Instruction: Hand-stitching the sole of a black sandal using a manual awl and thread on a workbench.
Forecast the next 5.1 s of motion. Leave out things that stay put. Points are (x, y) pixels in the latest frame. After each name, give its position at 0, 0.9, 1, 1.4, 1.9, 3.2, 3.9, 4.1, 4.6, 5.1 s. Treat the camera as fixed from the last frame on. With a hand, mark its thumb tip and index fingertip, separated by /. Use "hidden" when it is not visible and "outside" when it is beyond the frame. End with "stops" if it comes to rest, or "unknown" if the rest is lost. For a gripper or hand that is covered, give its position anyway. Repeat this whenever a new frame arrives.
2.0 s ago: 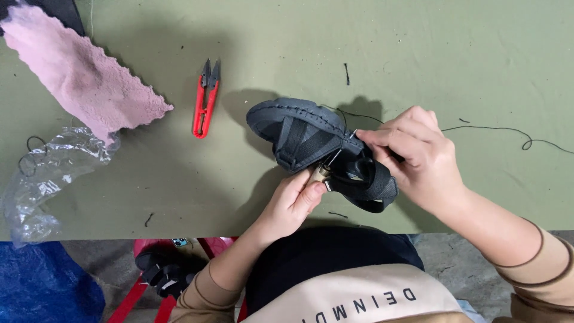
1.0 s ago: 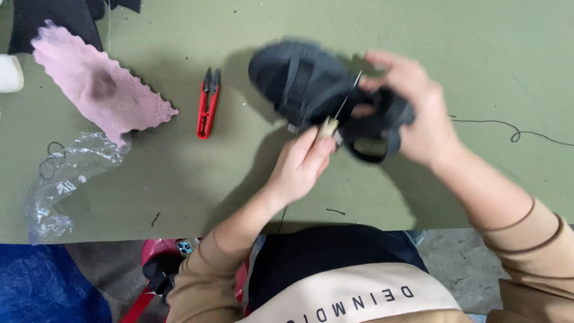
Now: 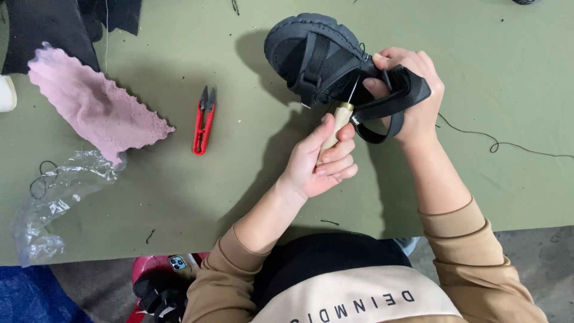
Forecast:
black sandal: (339, 72) (337, 72) (332, 74) (336, 79) (355, 44) (394, 64) (386, 89) (389, 83) stops
wooden-handled awl: (342, 117) (337, 125) (332, 123) (332, 128) (319, 140) (260, 10) (282, 45) (294, 36) (268, 52) (268, 52)
long black thread: (471, 132) (471, 132) (471, 132) (471, 132) (469, 76) (476, 83) (476, 83) (469, 93) (538, 125) (476, 91)
left hand: (331, 116)/(344, 141) (333, 125)/(345, 145) (337, 131)/(332, 141) (331, 136)/(328, 152) (321, 146)/(323, 162) (238, 8)/(245, 19) (275, 51)/(266, 39) (293, 61)/(294, 33) (371, 98)/(381, 86) (423, 118)/(434, 97)
right hand: (371, 74)/(380, 69) (368, 75)/(373, 58) (367, 79)/(375, 55) (366, 90)/(418, 34) (386, 48)/(402, 18) (415, 100)/(429, 76) (419, 130)/(417, 115) (498, 113)/(488, 116) (536, 99)/(510, 127) (507, 100)/(491, 78)

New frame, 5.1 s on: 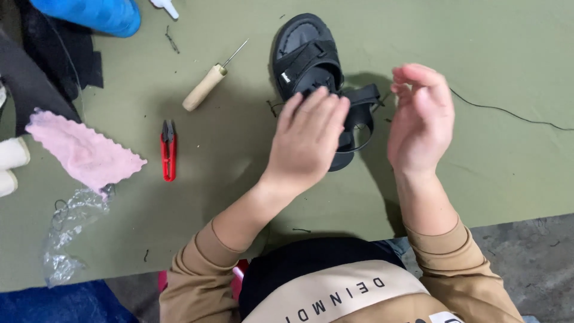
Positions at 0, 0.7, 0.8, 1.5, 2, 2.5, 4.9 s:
black sandal: (318, 81) (329, 89) (329, 87) (315, 103) (311, 106) (316, 103) (309, 120)
long black thread: (475, 106) (475, 106) (475, 106) (475, 106) (408, 56) (412, 59) (396, 84)
left hand: (339, 123)/(346, 101) (314, 90)/(315, 91) (315, 91)/(316, 87) (307, 108)/(299, 112) (288, 115)/(299, 119) (314, 103)/(306, 119) (195, 144)/(181, 109)
right hand: (419, 92)/(404, 71) (362, 124)/(358, 90) (358, 123)/(353, 89) (367, 121)/(346, 118) (364, 120)/(344, 117) (360, 118)/(344, 120) (320, 168)/(318, 128)

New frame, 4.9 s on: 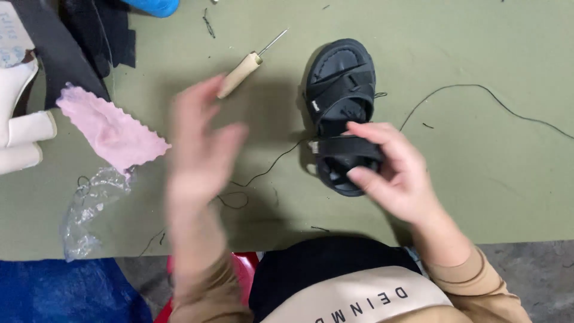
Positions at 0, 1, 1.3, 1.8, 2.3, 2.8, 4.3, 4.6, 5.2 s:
black sandal: (343, 117) (275, 121) (268, 121) (283, 128) (292, 125) (293, 116) (296, 122) (287, 132) (304, 150)
long black thread: (448, 86) (448, 86) (398, 121) (350, 157) (355, 145) (393, 136) (403, 125) (403, 125) (383, 143)
left hand: (222, 132)/(211, 95) (265, 100)/(277, 99) (260, 116)/(275, 111) (258, 131)/(274, 118) (267, 120)/(285, 115) (265, 128)/(288, 114) (266, 126)/(288, 106) (263, 132)/(283, 121) (264, 187)/(273, 173)
right hand: (353, 168)/(355, 126) (316, 161)/(320, 146) (318, 161)/(324, 161) (358, 160)/(384, 171) (409, 139)/(420, 159) (454, 117)/(465, 133) unknown

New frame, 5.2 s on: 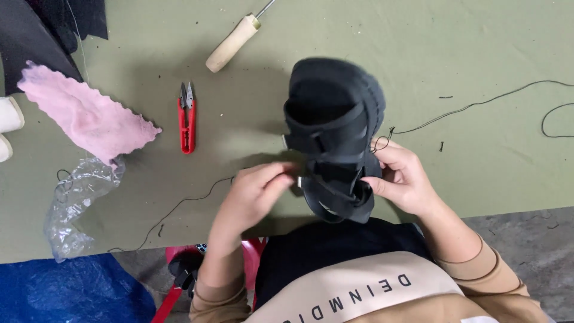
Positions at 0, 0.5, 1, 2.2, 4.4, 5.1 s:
black sandal: (334, 139) (341, 126) (332, 126) (353, 134) (353, 134) (369, 144)
long black thread: (417, 127) (428, 130) (427, 127) (431, 133) (451, 125) (451, 125)
left hand: (286, 180)/(294, 165) (262, 199)/(278, 216) (214, 192)/(233, 211) (337, 180)/(325, 193) (129, 156)/(87, 131) (371, 79)/(362, 32)
right hand: (357, 181)/(354, 151) (362, 166)/(356, 148) (356, 154)/(352, 136) (428, 198)/(418, 218) (552, 147)/(536, 123) (422, 144)/(410, 124)

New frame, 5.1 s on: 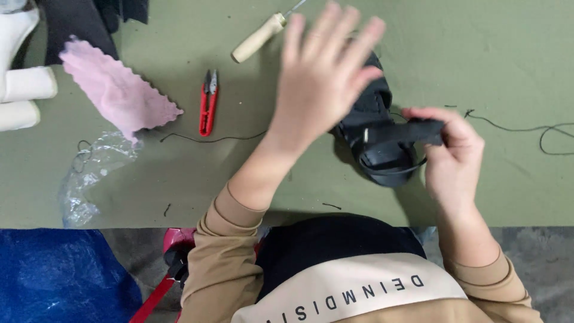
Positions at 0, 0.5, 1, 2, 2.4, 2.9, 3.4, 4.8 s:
black sandal: (375, 124) (375, 115) (381, 119) (354, 133) (364, 129) (372, 104) (376, 100) (357, 104)
wooden-handled awl: (265, 32) (284, 7) (376, 60) (378, 63) (381, 59) (386, 60) (365, 64) (333, 144)
left hand: (381, 70)/(377, 24) (277, 12)/outside (373, 76)/(388, 42) (369, 85)/(384, 55) (373, 79)/(392, 48) (375, 72)/(392, 45) (374, 71)/(373, 42) (332, 142)/(340, 114)
right hand: (424, 135)/(413, 114) (399, 159)/(381, 142) (397, 141)/(377, 133) (386, 142)/(368, 142) (387, 138)/(372, 139) (389, 145)/(370, 141) (373, 170)/(369, 154) (362, 172)/(369, 162)

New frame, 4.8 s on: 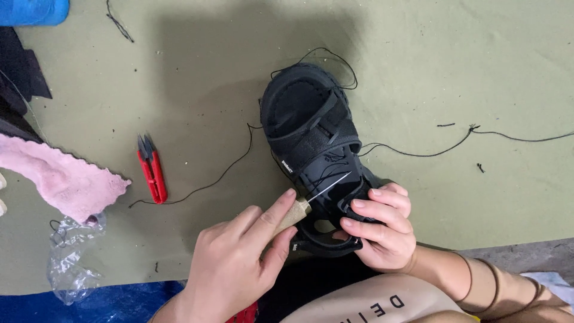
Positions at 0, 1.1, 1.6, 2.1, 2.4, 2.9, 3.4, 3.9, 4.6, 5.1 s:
wooden-handled awl: (298, 210) (299, 214) (301, 213) (309, 211) (320, 210) (323, 202) (326, 199) (332, 193) (340, 183) (343, 180)
left hand: (289, 225)/(291, 193) (290, 232)/(294, 198) (294, 232)/(296, 198) (299, 233)/(298, 193) (315, 228)/(306, 191) (318, 221)/(312, 184) (323, 219)/(315, 180) (330, 212)/(321, 175) (338, 199)/(329, 169) (339, 198)/(334, 165)
right hand: (341, 234)/(345, 226) (341, 234)/(346, 228) (340, 233)/(347, 228) (343, 230)/(345, 227) (351, 223)/(346, 225) (366, 217)/(345, 221) (365, 219)/(345, 220) (365, 216)/(346, 218) (357, 219)/(343, 221) (361, 219)/(343, 220)

